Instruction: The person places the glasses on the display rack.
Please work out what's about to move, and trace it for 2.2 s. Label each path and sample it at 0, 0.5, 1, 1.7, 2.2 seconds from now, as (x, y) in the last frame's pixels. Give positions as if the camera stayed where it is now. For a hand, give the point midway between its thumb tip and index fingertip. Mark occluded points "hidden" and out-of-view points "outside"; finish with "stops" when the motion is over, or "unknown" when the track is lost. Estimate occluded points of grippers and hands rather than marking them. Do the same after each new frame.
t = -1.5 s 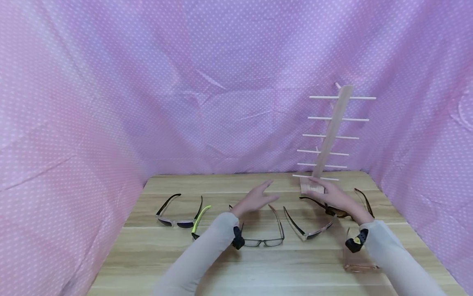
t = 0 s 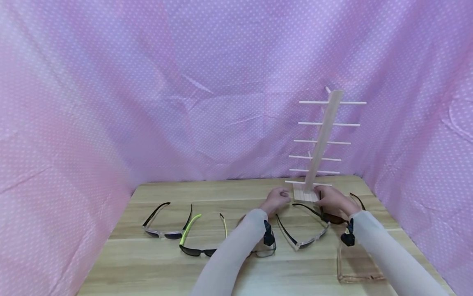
wooden glasses display rack: (321, 144) (321, 144) (314, 144) (289, 147) (261, 148)
left hand: (290, 197) (293, 198) (289, 198) (270, 202) (248, 203)
right hand: (315, 202) (314, 202) (305, 199) (286, 201) (264, 202)

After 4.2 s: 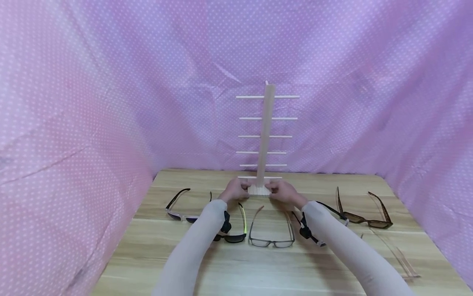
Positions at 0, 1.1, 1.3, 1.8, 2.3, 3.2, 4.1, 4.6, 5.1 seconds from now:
black sunglasses with neon green arms: (225, 238) (225, 238) (225, 238) (225, 238) (223, 237) (228, 228) (233, 213) (245, 211) (258, 208)
left hand: (249, 192) (236, 199) (228, 203) (213, 221) (206, 229) (208, 228) (213, 212) (226, 206) (238, 203)
right hand: (266, 191) (247, 206) (241, 213) (238, 227) (241, 229) (247, 226) (253, 214) (266, 211) (279, 208)

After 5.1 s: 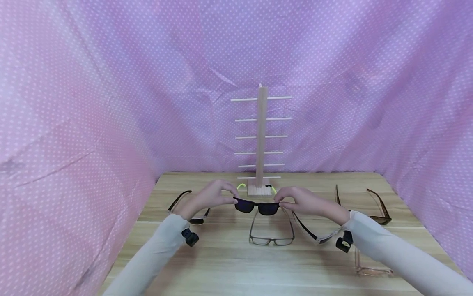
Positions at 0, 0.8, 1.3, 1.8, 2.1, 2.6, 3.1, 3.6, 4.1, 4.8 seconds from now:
black sunglasses with neon green arms: (256, 206) (265, 197) (264, 192) (263, 188) (262, 186) (262, 185) (261, 183) stops
left hand: (237, 202) (245, 193) (246, 188) (246, 185) (245, 183) (245, 182) (245, 180) (245, 179) stops
right hand: (277, 206) (285, 196) (283, 191) (282, 185) (280, 184) (278, 183) (278, 180) stops

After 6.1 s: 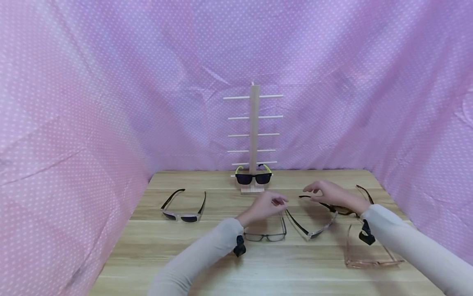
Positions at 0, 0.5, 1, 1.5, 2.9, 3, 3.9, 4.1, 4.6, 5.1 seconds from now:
clear-framed sunglasses with black arms: (322, 229) (322, 229) (323, 228) (320, 225) (317, 218) (317, 217) (305, 196) (301, 192) (290, 187) (275, 184)
left hand: (287, 207) (299, 219) (305, 229) (305, 231) (299, 221) (298, 219) (286, 198) (283, 194) (270, 188) (255, 184)
right hand: (306, 197) (325, 206) (332, 213) (330, 213) (329, 211) (329, 209) (323, 191) (322, 188) (310, 181) (295, 177)

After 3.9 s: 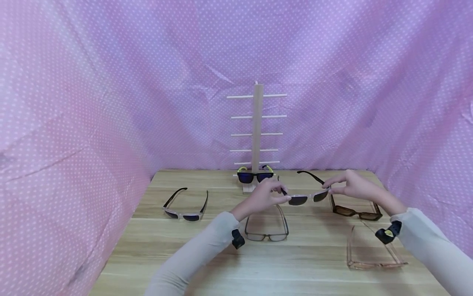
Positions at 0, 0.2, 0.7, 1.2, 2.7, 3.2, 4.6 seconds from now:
clear-framed sunglasses with black arms: (310, 197) (307, 193) (295, 188) (279, 184) (257, 174) (256, 173) (255, 167)
left hand: (289, 198) (286, 194) (273, 189) (258, 184) (237, 170) (235, 168) (237, 163)
right hand: (326, 192) (326, 189) (313, 182) (298, 177) (276, 172) (273, 170) (271, 163)

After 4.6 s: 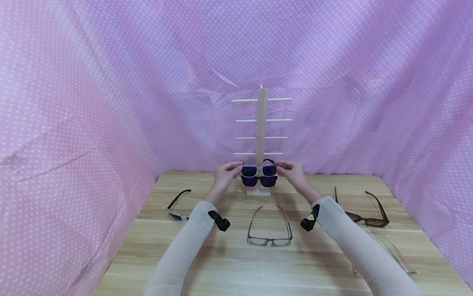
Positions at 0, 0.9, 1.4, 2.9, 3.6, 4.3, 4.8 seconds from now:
left hand: (241, 166) (240, 166) (240, 167) (207, 177) (176, 190) (169, 201) (170, 205)
right hand: (275, 166) (276, 165) (276, 165) (262, 179) (231, 194) (216, 205) (210, 210)

